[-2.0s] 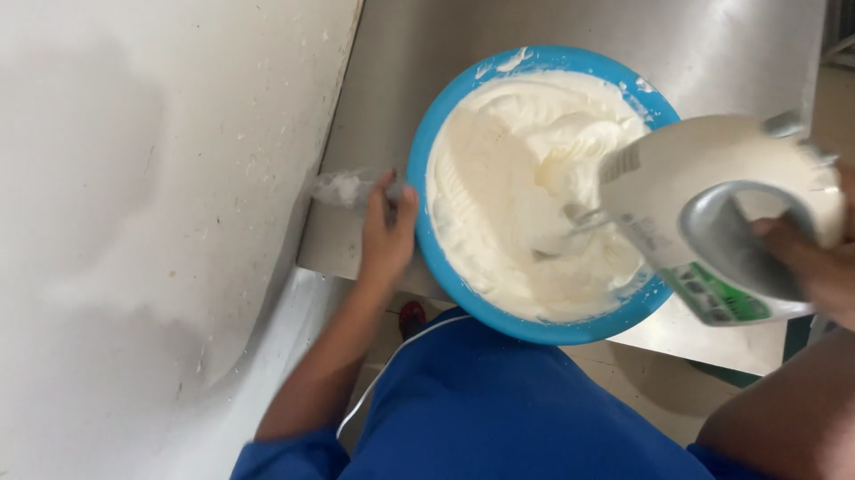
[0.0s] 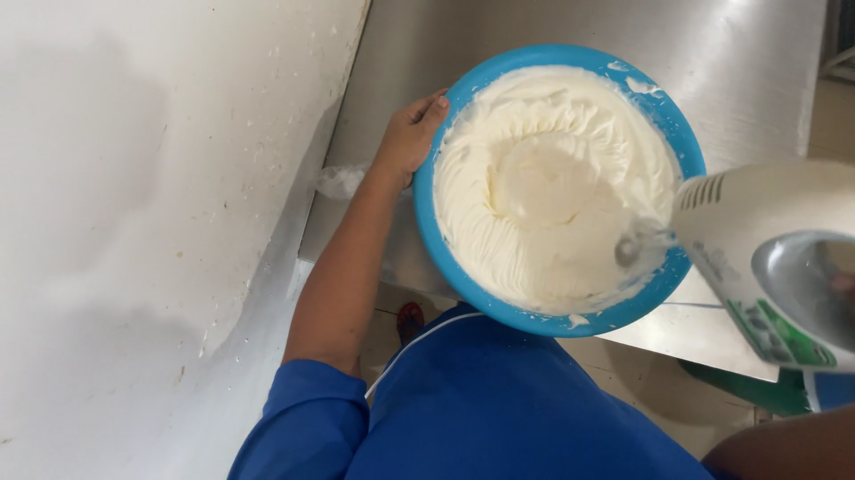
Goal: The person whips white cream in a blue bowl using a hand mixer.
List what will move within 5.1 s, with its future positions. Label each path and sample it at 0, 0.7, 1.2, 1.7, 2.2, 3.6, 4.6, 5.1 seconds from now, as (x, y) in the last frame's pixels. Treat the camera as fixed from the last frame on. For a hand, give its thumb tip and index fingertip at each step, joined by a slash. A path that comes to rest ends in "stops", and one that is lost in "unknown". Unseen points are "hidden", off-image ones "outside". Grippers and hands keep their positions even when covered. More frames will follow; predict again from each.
white and grey electric hand mixer: hidden (705, 197) (670, 185) (644, 175) (616, 164) (640, 126) (608, 183) (562, 108)

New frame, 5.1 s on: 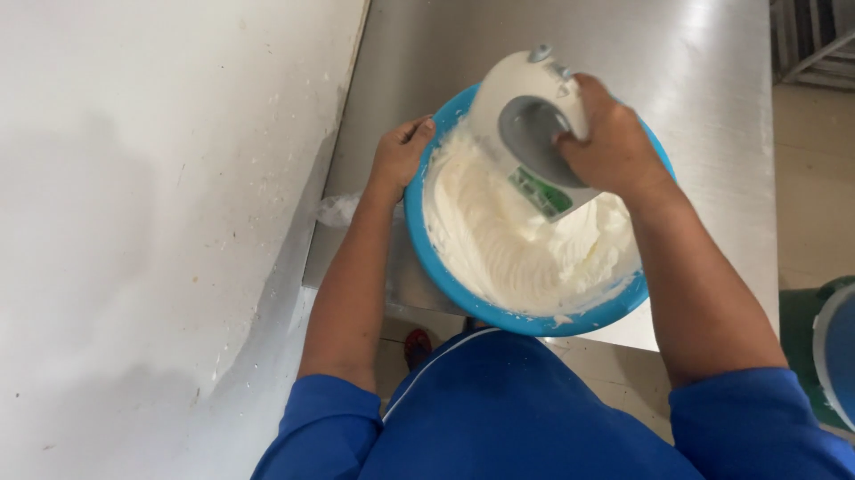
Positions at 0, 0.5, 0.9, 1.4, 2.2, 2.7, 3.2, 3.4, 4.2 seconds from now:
white and grey electric hand mixer: (532, 129) (649, 176) (528, 143) (665, 198) (673, 202) (578, 113) (510, 150) (507, 184) (698, 253)
left hand: (433, 123)/(433, 120) (433, 123)/(434, 119) (432, 124)/(433, 122) (433, 121)/(432, 120) (765, 239)/(742, 237) (611, 156)/(588, 157) (556, 200)/(549, 194) (558, 239)/(545, 227) (740, 361)/(716, 321)
right hand: (569, 139)/(572, 83) (690, 168)/(694, 122) (563, 155)/(573, 99) (715, 196)/(722, 142) (705, 204)/(693, 140) (618, 137)/(635, 62) (553, 182)/(559, 101) (556, 222)/(563, 139) (752, 300)/(785, 219)

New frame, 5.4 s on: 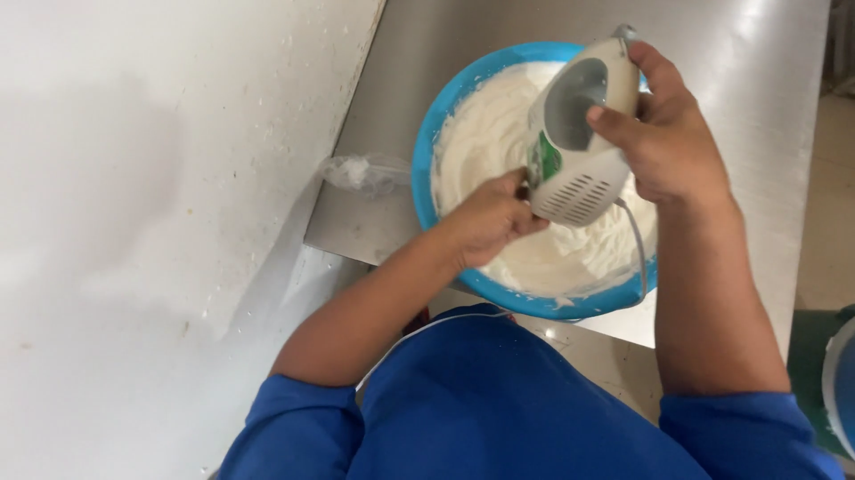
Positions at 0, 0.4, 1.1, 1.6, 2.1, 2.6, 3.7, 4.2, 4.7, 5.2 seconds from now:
white and grey electric hand mixer: (581, 129) (658, 165) (564, 103) (625, 110) (612, 143) (561, 124) (621, 96) (716, 196) (586, 111) (724, 193)
blue bowl of whipped cream: (545, 181) (545, 181) (545, 181) (545, 181) (545, 181) (545, 181) (545, 181) (545, 181) (544, 178) (571, 182)
left hand: (535, 229)/(548, 175) (582, 253)/(610, 213) (530, 194)/(546, 155) (570, 202)/(592, 164) (603, 260)/(600, 212) (525, 246)/(525, 174) (558, 241)/(538, 189) (454, 223)/(426, 170) (458, 210)/(429, 160) (472, 139)/(479, 89)
right hand: (599, 112)/(630, 48) (679, 146)/(725, 96) (573, 76)/(592, 16) (641, 115)/(666, 48) (660, 155)/(663, 71) (568, 116)/(584, 74) (641, 126)/(692, 34) (753, 216)/(768, 131) (605, 146)/(633, 50) (775, 214)/(796, 131)

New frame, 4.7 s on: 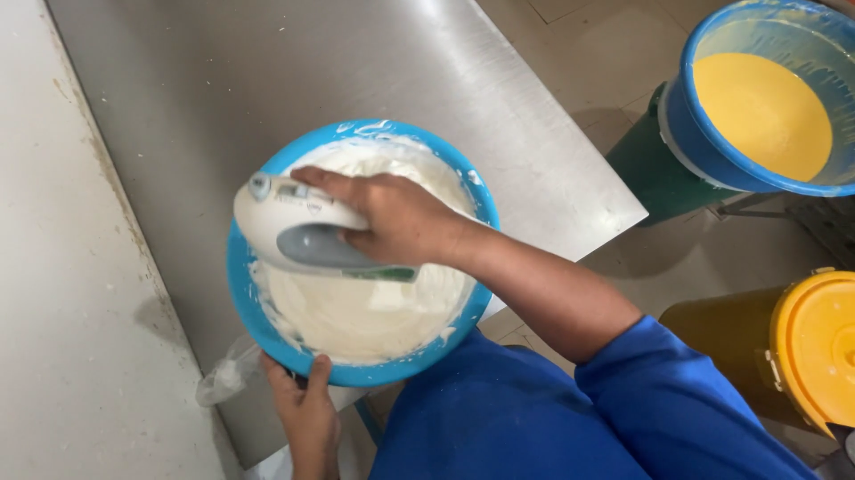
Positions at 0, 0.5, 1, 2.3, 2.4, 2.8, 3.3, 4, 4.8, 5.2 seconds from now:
white and grey electric hand mixer: (314, 229) (455, 194) (352, 165) (494, 174) (505, 144) (401, 164) (355, 265) (443, 155) (425, 211) (416, 138)
blue bowl of whipped cream: (363, 253) (388, 232) (395, 226) (391, 237) (392, 239) (397, 252) (398, 257) (393, 237) (376, 254) (386, 207)
left hand: (318, 349)/(265, 330) (280, 287)/(255, 240) (274, 279)/(252, 233) (374, 368)/(351, 346) (353, 373)/(337, 348) (283, 360)/(271, 337) (252, 324)/(246, 301) (241, 257)/(216, 245) (356, 391)/(321, 375) (304, 302)/(266, 308)
right hand: (355, 232)/(298, 172) (491, 185)/(449, 126) (384, 160)/(353, 94) (517, 157)/(482, 113) (523, 129)/(510, 105) (428, 153)/(387, 101) (386, 251)/(330, 201) (470, 151)/(438, 93) (460, 196)/(412, 146) (443, 132)/(410, 64)

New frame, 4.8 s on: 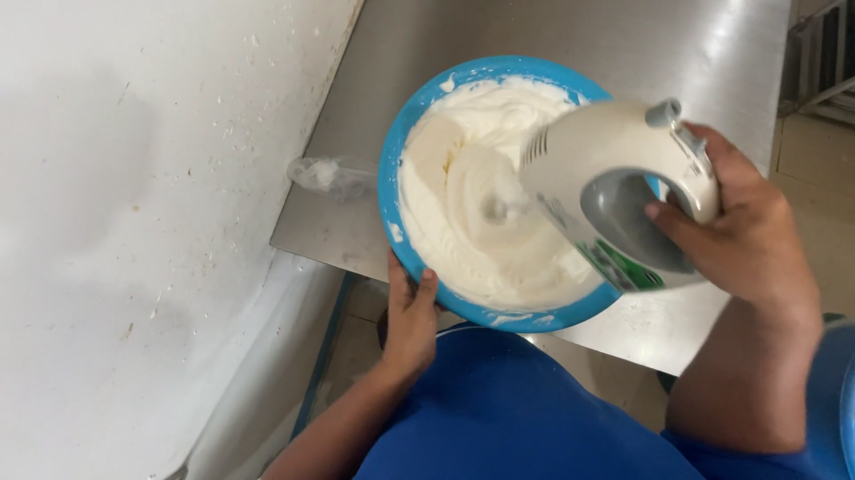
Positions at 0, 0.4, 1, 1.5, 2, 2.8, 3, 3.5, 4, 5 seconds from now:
white and grey electric hand mixer: (619, 193) (678, 130) (737, 171) (570, 69) (593, 162) (628, 149) (625, 107) (568, 99) (599, 165) (568, 104)
blue bowl of whipped cream: (512, 193) (551, 171) (538, 142) stops
left hand: (425, 265)/(397, 232) (441, 170)/(406, 148) (778, 270)/(708, 221) (592, 115)/(526, 125) (608, 225)/(586, 221) (654, 248)/(625, 210) (617, 204)/(606, 168) (567, 200)/(539, 150) (635, 268)/(609, 230) (579, 208)/(549, 151)
right hand: (664, 209)/(676, 132) (708, 146)/(757, 63) (761, 190)/(812, 109) (595, 79)/(608, 26) (610, 158)/(657, 100) (648, 151)/(670, 88) (643, 122)/(690, 54) (600, 111)/(639, 54) (627, 165)/(631, 103) (604, 119)/(642, 51)

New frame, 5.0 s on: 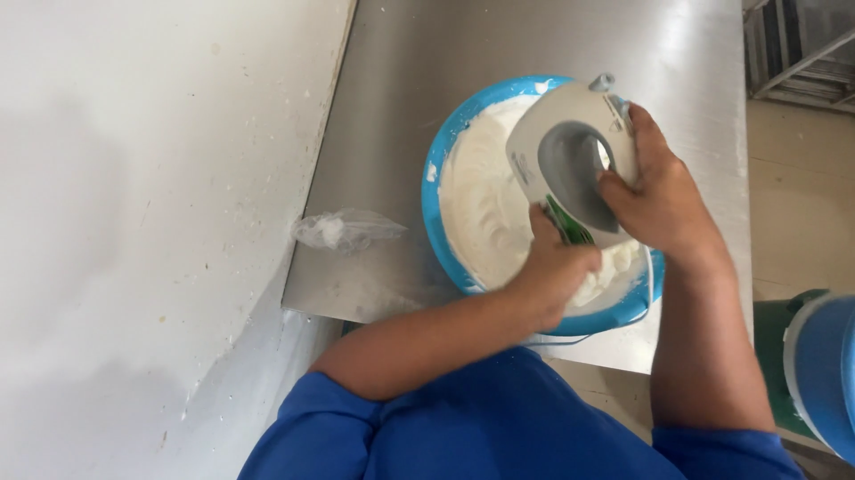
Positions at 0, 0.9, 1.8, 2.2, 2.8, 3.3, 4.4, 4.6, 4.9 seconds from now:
white and grey electric hand mixer: (572, 160) (675, 243) (608, 161) (634, 216) (661, 247) (647, 187) (576, 148) (559, 176) (576, 246)
left hand: (598, 262)/(555, 200) (684, 383)/(614, 271) (564, 323)/(527, 254) (623, 324)/(620, 283) (652, 366)/(646, 317) (646, 299)/(624, 248) (443, 265)/(419, 217) (425, 244)/(415, 194) (414, 213)/(430, 167)
right hand: (610, 174)/(636, 108) (725, 252)/(733, 201) (642, 185)/(664, 112) (666, 241)/(707, 173) (695, 268)/(729, 194) (689, 215)/(734, 145) (609, 170)/(639, 97) (595, 204)/(623, 129) (620, 283)/(648, 205)

